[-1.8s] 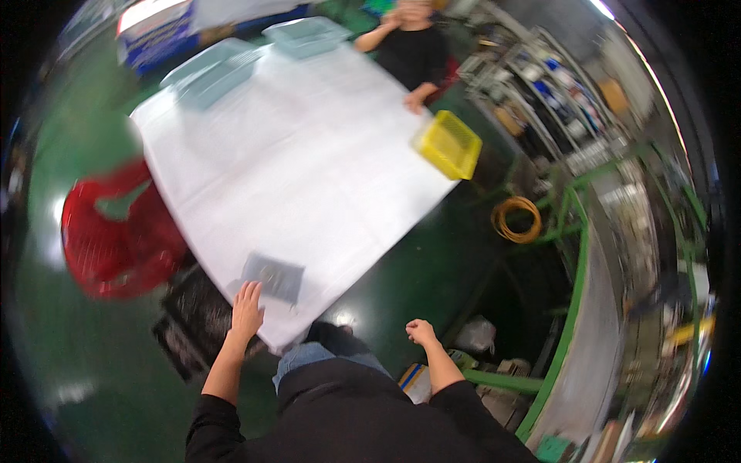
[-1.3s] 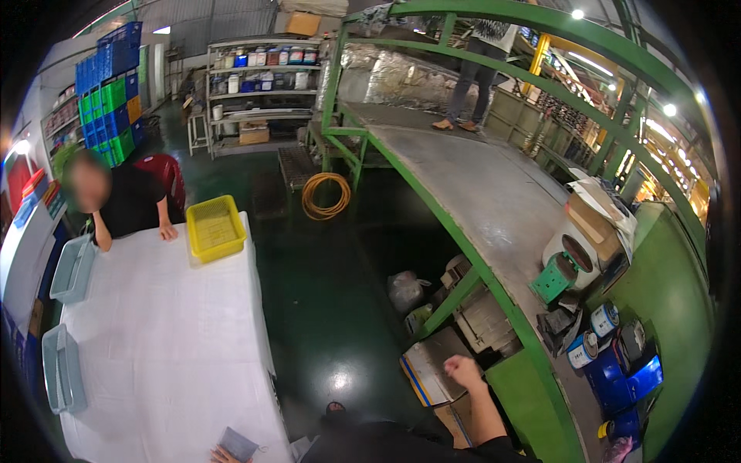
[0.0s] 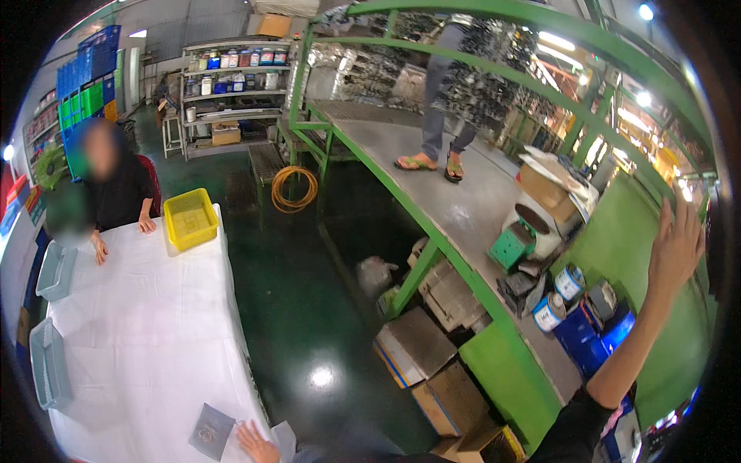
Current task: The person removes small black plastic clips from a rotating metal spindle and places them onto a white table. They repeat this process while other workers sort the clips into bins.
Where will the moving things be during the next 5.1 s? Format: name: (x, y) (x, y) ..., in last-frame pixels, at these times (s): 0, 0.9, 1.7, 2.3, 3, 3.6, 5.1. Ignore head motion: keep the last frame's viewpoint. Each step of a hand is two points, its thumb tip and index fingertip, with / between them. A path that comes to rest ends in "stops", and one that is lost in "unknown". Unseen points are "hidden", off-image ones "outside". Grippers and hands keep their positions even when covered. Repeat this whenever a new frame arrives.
metal spindle rack with toothed discs: (492, 75) (492, 75) (492, 75) (492, 75) (451, 344) (438, 339) hidden
grey pouch: (212, 432) (212, 432) (212, 432) (212, 432) (212, 432) (212, 432) (189, 409)
left hand: (269, 441)/(248, 422) (297, 462)/(295, 460) outside outside (291, 460)/(288, 460) (285, 461)/(285, 458) (194, 416)/(197, 430)
right hand: (670, 201)/(679, 184) (669, 207)/(674, 186) (670, 211)/(671, 191) (670, 207)/(670, 194) (516, 279)/(515, 266) (509, 229)/(504, 238) unknown

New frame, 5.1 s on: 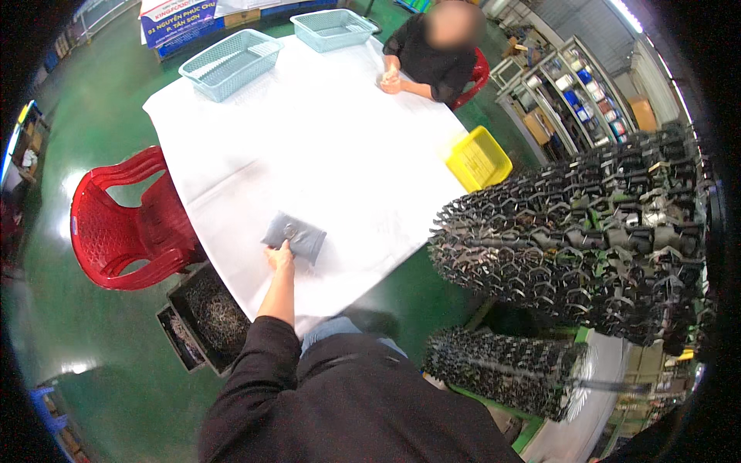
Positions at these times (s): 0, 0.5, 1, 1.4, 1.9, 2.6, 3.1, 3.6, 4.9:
metal spindle rack with toothed discs: hidden hidden (329, 81) (339, 85) (348, 80) (353, 78) (365, 78) (375, 80) (368, 85)
grey pouch: (295, 237) (294, 195) hidden hidden hidden hidden hidden hidden hidden
string of black clips: hidden hidden hidden hidden hidden (474, 54) (386, 114) (512, 85) (512, 85)
string of black clips: hidden hidden hidden hidden hidden hidden hidden (490, 30) (517, 71)
left hand: (288, 239)/(273, 243) (219, 227)/(212, 221) outside (457, 27)/outside (450, 10)/outside outside (453, 11)/outside (475, 3)/outside (448, 8)/outside

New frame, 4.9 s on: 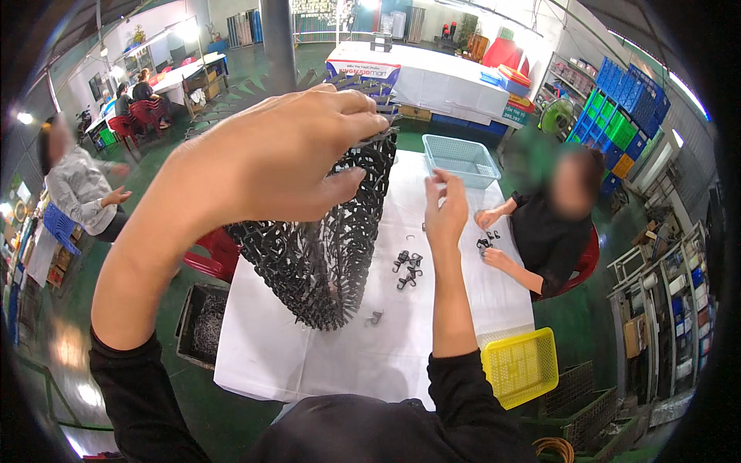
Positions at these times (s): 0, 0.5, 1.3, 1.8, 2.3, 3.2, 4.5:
metal spindle rack with toothed discs: (315, 231) (318, 233) (294, 239) (316, 248) (297, 243) (339, 250) (315, 235)
string of black clips: hidden (374, 193) (377, 278) hidden hidden hidden hidden
string of black clips: hidden hidden hidden (385, 211) (417, 234) hidden hidden
left hand: (326, 162)/(380, 119) (330, 146)/(383, 123) (334, 167)/(382, 115) (354, 163)/(393, 129) (339, 166)/(391, 125) (373, 165)/(404, 129) (352, 149)/(381, 108)
right hand: (423, 185)/(435, 174) (376, 155)/(373, 148) (426, 192)/(436, 182) (394, 152)/(400, 143) (446, 156)/(440, 157) (401, 163)/(405, 156) (373, 144)/(383, 131)

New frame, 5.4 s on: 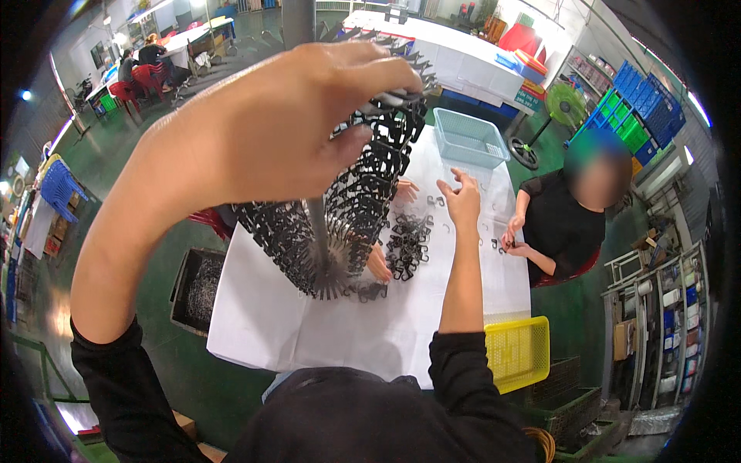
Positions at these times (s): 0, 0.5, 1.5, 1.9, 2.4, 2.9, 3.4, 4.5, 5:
metal spindle rack with toothed discs: (315, 214) (323, 208) (326, 201) (330, 203) (325, 191) (339, 196) (333, 197) (334, 190) (331, 189)
string of black clips: hidden hidden hidden (398, 159) (419, 201) hidden hidden hidden hidden
string of black clips: hidden hidden hidden hidden hidden hidden hidden (394, 157) (416, 199)
left hand: (340, 125)/(404, 83) (378, 112)/(415, 76) (375, 132)/(411, 66) (380, 91)/(417, 68) (363, 82)/(414, 64) (383, 120)/(418, 63) (370, 92)/(427, 69) (394, 96)/(445, 56) (399, 84)/(419, 74)
right hand: (443, 174)/(453, 166) (407, 108)/(420, 102) (445, 136)/(459, 124) (414, 93)/(421, 90) (462, 110)/(452, 113) (444, 128)/(458, 116) (411, 99)/(408, 98) (399, 100)/(411, 94) (474, 115)/(457, 111)

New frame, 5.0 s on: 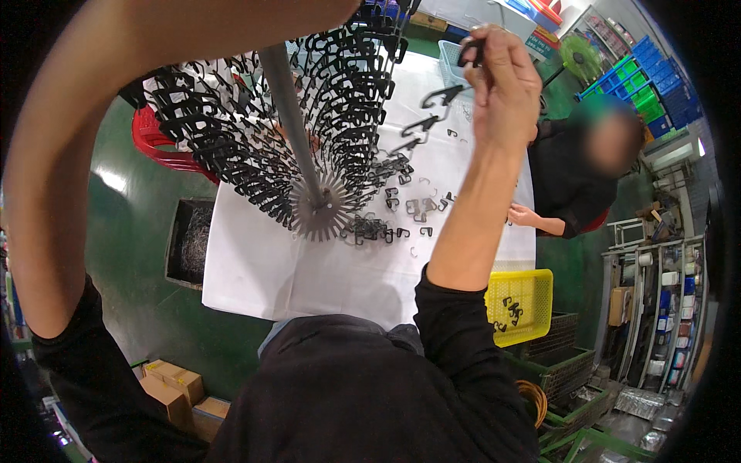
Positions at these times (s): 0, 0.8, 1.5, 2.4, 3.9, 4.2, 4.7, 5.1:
metal spindle rack with toothed discs: (287, 116) (311, 135) (301, 127) (318, 154) (299, 187) (287, 197) (305, 195) (306, 216)
string of black clips: hidden (410, 87) (457, 137) hidden hidden hidden hidden hidden
string of black clips: hidden hidden hidden hidden (465, 227) (432, 271) hidden hidden
string of black clips: hidden hidden hidden hidden hidden hidden (409, 135) (429, 166)
left hand: outside (365, 33)/outside outside (371, 4)/outside (390, 25)/outside (346, 61)/outside (366, 67)/outside (359, 50)/(484, 20)
right hand: (493, 35)/(471, 29) (411, 5)/(435, 0) (497, 62)/(488, 61) (440, 37)/(449, 27) (508, 101)/(496, 92) (473, 158)/(478, 146) (423, 49)/(439, 40) (485, 91)/(480, 78)

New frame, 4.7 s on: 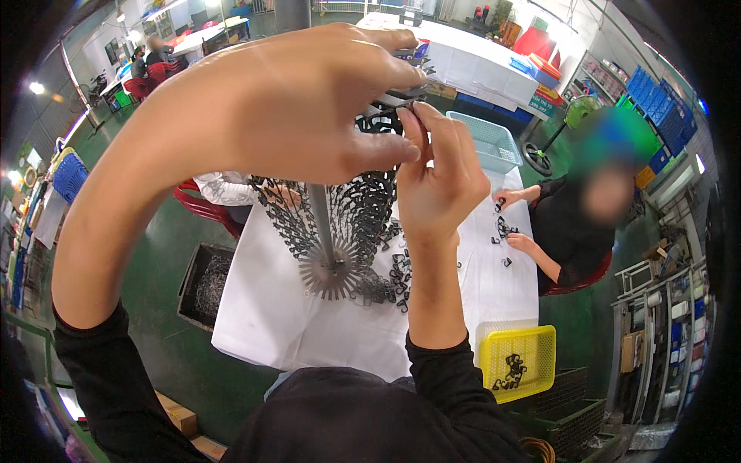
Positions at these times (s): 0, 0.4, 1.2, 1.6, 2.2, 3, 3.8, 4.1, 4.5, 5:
metal spindle rack with toothed discs: (320, 203) (319, 215) (320, 237) (314, 231) (307, 243) (299, 219) (306, 219) (298, 217) stops
string of black clips: (394, 174) (411, 199) hidden hidden hidden hidden hidden hidden hidden hidden
string of black clips: hidden hidden (413, 166) (420, 214) hidden hidden hidden hidden hidden hidden
string of black clips: hidden hidden hidden hidden hidden hidden (388, 173) (429, 197) hidden hidden
left hand: (362, 125)/(415, 73) (357, 114)/(429, 89) (376, 153)/(423, 97) (361, 135)/(417, 100) (344, 160)/(398, 84) (315, 123)/(380, 90) (339, 116)/(398, 88) (318, 122)/(388, 89) (343, 147)/(378, 85) (333, 115)/(387, 89)
right hand: (402, 113)/(411, 106) (449, 140)/(446, 131) (407, 137)/(429, 127) (461, 147)/(448, 146) (450, 143)/(464, 128) (472, 129)/(465, 124) (396, 136)/(395, 127) (457, 125)/(451, 122) (412, 134)/(435, 115) (458, 133)/(449, 127)

